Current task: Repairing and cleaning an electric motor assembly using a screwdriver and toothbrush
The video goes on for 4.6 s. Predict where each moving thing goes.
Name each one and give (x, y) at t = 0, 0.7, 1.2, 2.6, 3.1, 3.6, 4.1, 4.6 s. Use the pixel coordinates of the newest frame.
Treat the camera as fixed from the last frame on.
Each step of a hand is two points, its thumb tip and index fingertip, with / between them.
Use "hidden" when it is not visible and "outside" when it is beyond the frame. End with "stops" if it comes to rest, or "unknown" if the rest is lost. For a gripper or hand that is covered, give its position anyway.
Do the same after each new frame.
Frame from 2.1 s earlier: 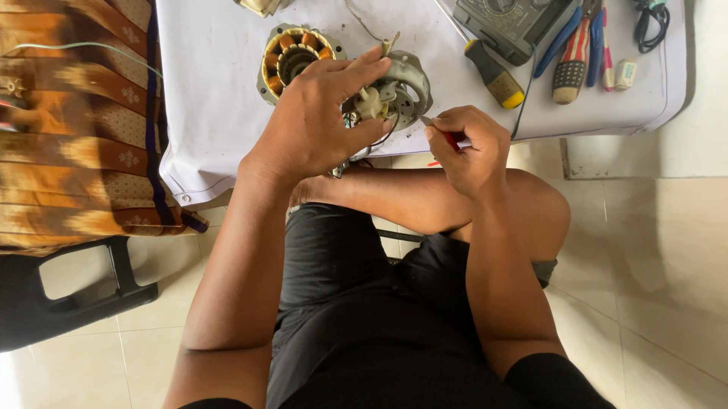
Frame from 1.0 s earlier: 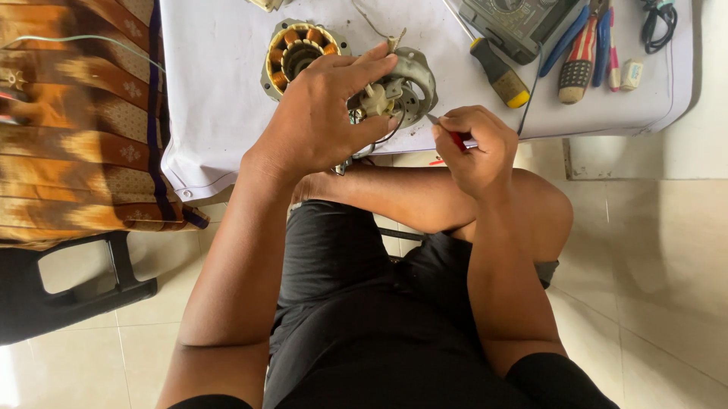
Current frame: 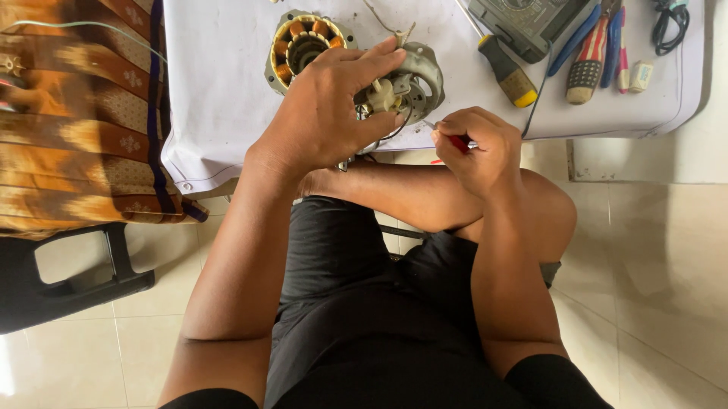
gray metal motor housing with wires: (405, 85) (404, 84) (411, 80) (401, 90) (413, 86) (419, 98) (411, 91) (410, 90)
red-handled utility knife: (454, 139) (469, 126) (463, 106) (465, 126) (468, 133) (477, 138) (471, 130) (472, 129)
left hand: (392, 119)/(400, 53) (408, 116)/(404, 54) (401, 103)/(416, 42) (393, 118)/(407, 63) (405, 113)/(414, 47) (421, 128)/(429, 65) (399, 124)/(408, 59) (400, 124)/(408, 57)
right hand: (442, 127)/(445, 132) (450, 120)/(458, 119) (455, 110)/(463, 107) (446, 118)/(455, 115) (458, 110)/(464, 113) (459, 142)/(469, 134) (453, 121)/(460, 122) (455, 120)/(462, 121)

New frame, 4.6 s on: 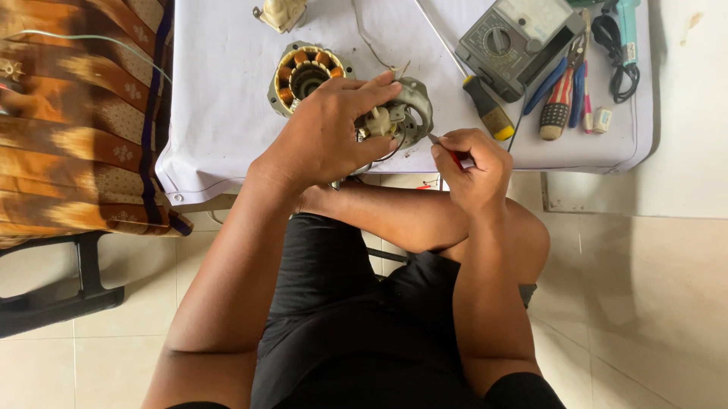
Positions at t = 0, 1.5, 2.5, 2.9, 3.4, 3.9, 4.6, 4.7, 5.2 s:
red-handled utility knife: (453, 155) (450, 152) (438, 166) (429, 170) (419, 178) (426, 191) (410, 184) (413, 178) (423, 183)
left hand: (388, 145)/(397, 86) (387, 145)/(395, 88) (387, 145)/(395, 88) (387, 144)/(395, 87) (387, 143)/(394, 88) (385, 147)/(390, 87) (390, 139)/(394, 85) (386, 140)/(392, 86) (391, 130)/(390, 68)
right hand: (437, 145)/(444, 147) (434, 144)/(441, 145) (424, 159)/(427, 160) (417, 164)/(421, 166) (404, 169)/(409, 170) (430, 156)/(436, 154) (411, 162)/(418, 139) (417, 161)/(419, 138) (426, 168)/(438, 160)

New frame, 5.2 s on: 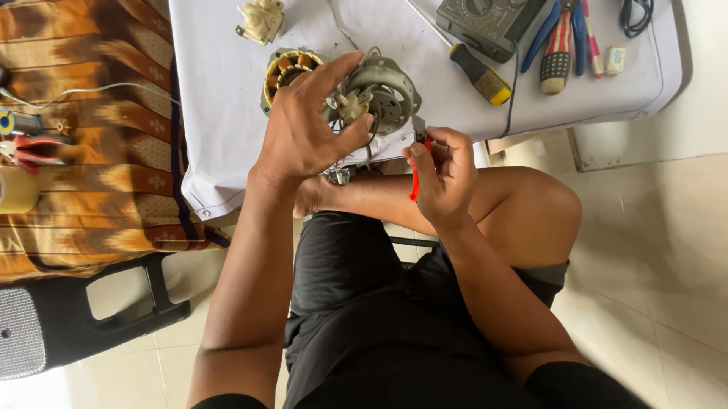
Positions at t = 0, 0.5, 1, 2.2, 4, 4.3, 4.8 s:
red-handled utility knife: (417, 162) (414, 149) (412, 153) (418, 152) hidden (434, 154) (424, 158)
left hand: (367, 115)/(356, 55) (363, 121)/(358, 75) (363, 124)/(357, 78) (360, 124)/(357, 77) (366, 120)/(371, 79) (381, 125)/(378, 81) (375, 127)/(366, 84)
right hand: (418, 147)/(428, 136) (405, 144)/(414, 138) (398, 146)/(405, 142) (403, 142)/(410, 139) (397, 109)/(405, 101) (415, 151)/(425, 145) (408, 148)/(415, 143)

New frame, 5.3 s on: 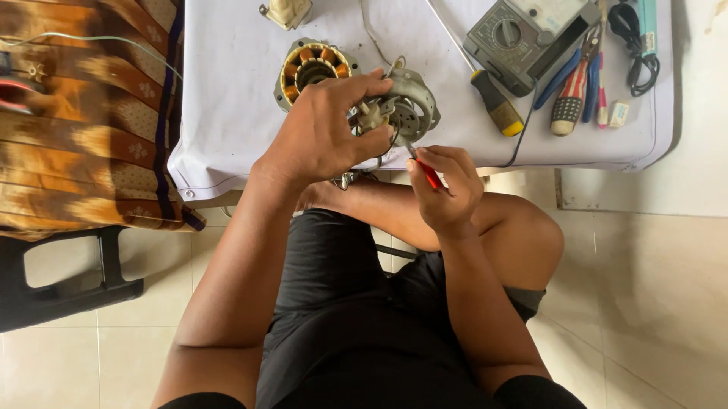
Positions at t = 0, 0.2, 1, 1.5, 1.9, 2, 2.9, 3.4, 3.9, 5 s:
right hand: (414, 158)/(420, 155) (409, 160)/(414, 155) (416, 158)/(422, 156) (420, 156)/(426, 154) (409, 158)/(413, 153) (409, 157)/(414, 153) (401, 158)/(406, 156) (406, 156)/(412, 154) (412, 156)/(416, 155) (403, 161)/(406, 159)

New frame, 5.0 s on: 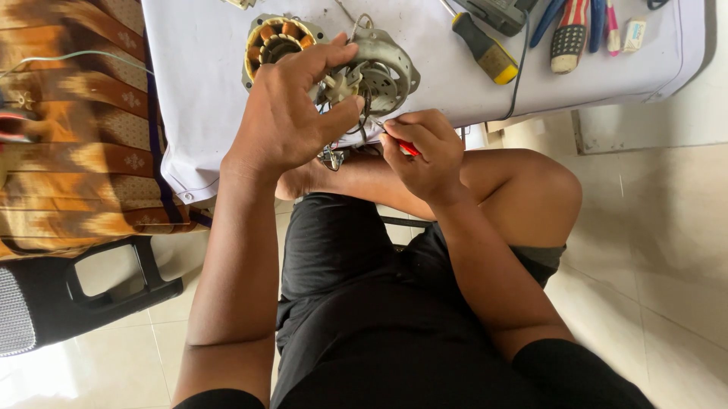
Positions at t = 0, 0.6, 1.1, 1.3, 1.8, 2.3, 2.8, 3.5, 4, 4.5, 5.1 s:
red-handled utility knife: (402, 142) (404, 141) (400, 144) (402, 143) (400, 143) (417, 138) stops
right hand: (386, 130)/(388, 128) (388, 128)/(392, 124) (382, 128)/(386, 126) (386, 127)/(389, 125) (384, 129)/(384, 125) (404, 123)/(408, 119) (403, 122)/(407, 119) (395, 126)/(399, 120) (396, 126)/(400, 119) (400, 127)/(404, 122) (401, 127)/(405, 123)

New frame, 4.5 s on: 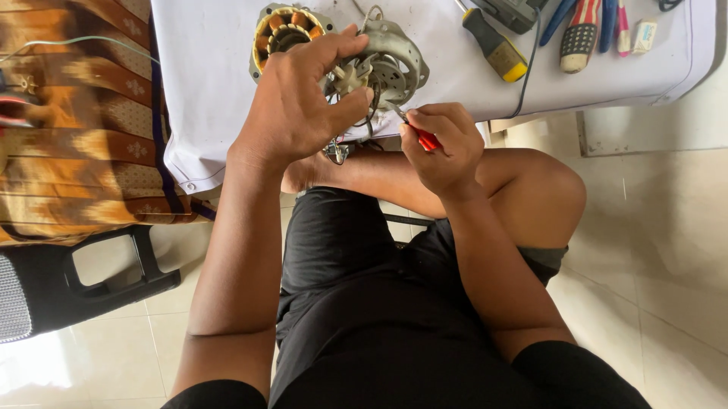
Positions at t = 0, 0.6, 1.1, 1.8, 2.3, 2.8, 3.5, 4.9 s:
red-handled utility knife: (421, 134) (422, 134) (428, 134) (432, 133) (432, 133) (435, 133) (437, 130) (437, 127)
right hand: (407, 121)/(412, 117) (409, 121)/(413, 117) (414, 119)/(418, 117) (417, 118)/(422, 116) (418, 119)/(424, 117) (421, 118)/(427, 118) stops

